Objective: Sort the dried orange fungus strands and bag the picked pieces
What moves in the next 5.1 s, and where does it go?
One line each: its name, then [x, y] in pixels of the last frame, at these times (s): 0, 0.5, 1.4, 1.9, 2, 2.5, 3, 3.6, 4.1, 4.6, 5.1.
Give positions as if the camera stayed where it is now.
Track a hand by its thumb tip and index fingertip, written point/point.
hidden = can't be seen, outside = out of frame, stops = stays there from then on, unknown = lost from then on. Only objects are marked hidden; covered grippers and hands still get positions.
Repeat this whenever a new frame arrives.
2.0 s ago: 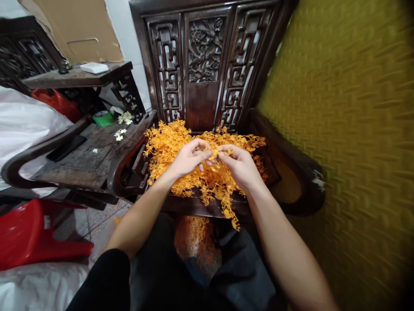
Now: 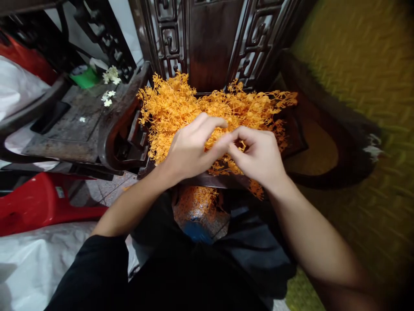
branching orange dried sprig: [243, 160] [236, 167] [222, 168] [221, 150] [219, 149] [225, 156] [243, 162] [239, 166] [249, 155] [264, 151] [247, 145]
left hand: [225, 137]/[226, 130] [207, 124]/[209, 133] [233, 160]/[219, 160] [219, 132]/[225, 130] [229, 131]/[224, 135] [230, 143]/[221, 150] [212, 127]/[226, 121] [237, 151]/[227, 163] [233, 137]/[232, 139] [252, 160]/[245, 170] [255, 159]/[242, 156]
right hand: [220, 143]/[228, 149] [213, 143]/[218, 145] [223, 129]/[226, 124] [232, 125]/[237, 108] [227, 129]/[234, 110] [236, 124]/[241, 118] [257, 127]/[261, 114] [241, 117]/[241, 115] [269, 116]/[281, 106] [287, 100]/[297, 96] [265, 93]/[264, 79]

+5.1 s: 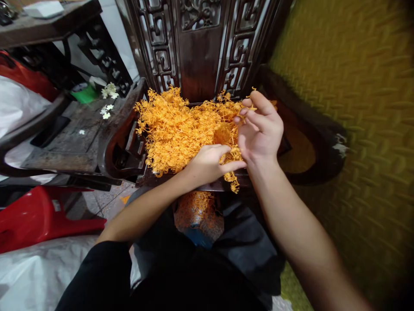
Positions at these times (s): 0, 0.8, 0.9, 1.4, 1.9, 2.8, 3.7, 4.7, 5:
branching orange dried sprig: [234, 149] [215, 141] [215, 142] [213, 154] [210, 153] [218, 151] [217, 145] [210, 153] [215, 158]
left hand: [242, 161]/[232, 159] [211, 123]/[202, 140] [206, 120]/[202, 136] [218, 144]/[211, 144] [212, 135]/[206, 144] [221, 144]/[216, 146] [204, 128]/[211, 124] [217, 133]/[208, 140] [226, 146]/[219, 155]
right hand: [243, 105]/[242, 94] [215, 140]/[213, 137] [216, 139]/[219, 139] [220, 128]/[227, 127] [208, 139]/[217, 134] [218, 126]/[217, 120] [226, 123]/[232, 118] [215, 124]/[219, 126] [230, 110]/[232, 125]

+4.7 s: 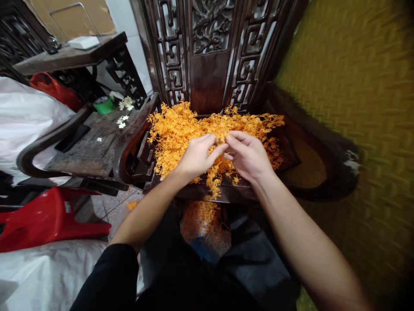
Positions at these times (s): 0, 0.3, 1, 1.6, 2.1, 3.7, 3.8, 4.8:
branching orange dried sprig: [219, 164] [223, 169] [220, 164] [218, 165] [224, 166] [235, 163] [245, 160] [257, 151]
left hand: [226, 145]/[217, 152] [234, 158]/[227, 166] [224, 134]/[223, 142] [217, 147]/[216, 147] [219, 149]/[213, 156] [189, 112]/[191, 125] [209, 128]/[209, 137] [225, 138]/[221, 146]
right hand: [225, 138]/[227, 139] [239, 125]/[240, 138] [221, 140]/[224, 137] [216, 145]/[215, 140] [220, 144]/[220, 147] [251, 134]/[252, 144] [288, 120]/[272, 131] [298, 136]/[278, 132]

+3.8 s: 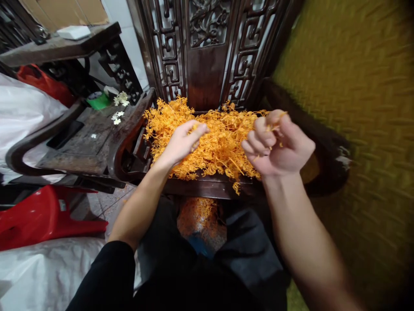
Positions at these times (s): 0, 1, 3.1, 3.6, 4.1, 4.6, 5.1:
branching orange dried sprig: [241, 155] [252, 146] hidden [218, 174] [233, 168] [235, 168] [238, 164]
left hand: [205, 124]/[205, 134] [221, 134]/[217, 143] unknown
right hand: [283, 115]/[267, 127] [293, 131]/[273, 127] unknown

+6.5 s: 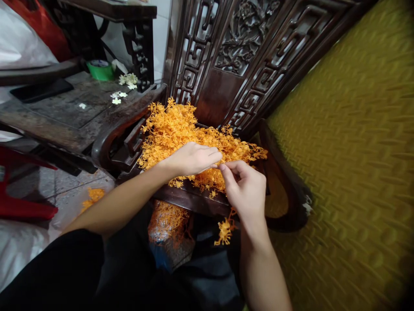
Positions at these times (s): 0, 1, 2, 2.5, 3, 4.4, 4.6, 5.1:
branching orange dried sprig: [223, 186] [223, 184] [221, 182] [213, 182] [215, 178] [236, 180] [234, 184] [223, 185]
left hand: [217, 164]/[212, 162] [211, 139]/[210, 148] [225, 155]/[217, 160] [214, 166]/[213, 163] [212, 166]/[205, 166] [233, 163]/[225, 175] [220, 148]/[223, 148] [233, 166]/[225, 164]
right hand: [220, 164]/[219, 169] [232, 156]/[230, 161] [214, 170]/[217, 157] [217, 166]/[217, 169] [218, 164]/[213, 169] [251, 150]/[244, 152] [248, 150]/[234, 152] [229, 164]/[226, 156]

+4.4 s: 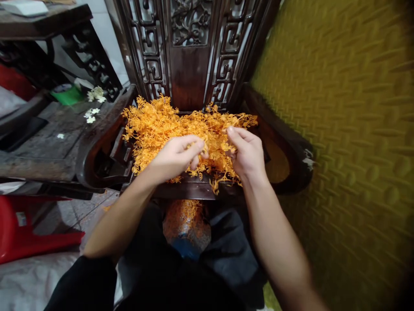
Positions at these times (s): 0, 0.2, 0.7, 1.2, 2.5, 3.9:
branching orange dried sprig: [224, 160] [221, 165] [207, 170] [208, 161] [285, 103] [203, 148]
left hand: [208, 146]/[206, 160] [194, 135]/[200, 133] [210, 149]/[206, 149] [205, 154]/[203, 162] [187, 146]/[191, 147] [197, 153]/[203, 141]
right hand: [227, 125]/[223, 129] [222, 126]/[213, 133] [205, 148]/[203, 141] [203, 143]/[209, 149] [293, 143]/[277, 160] [202, 148]/[202, 141]

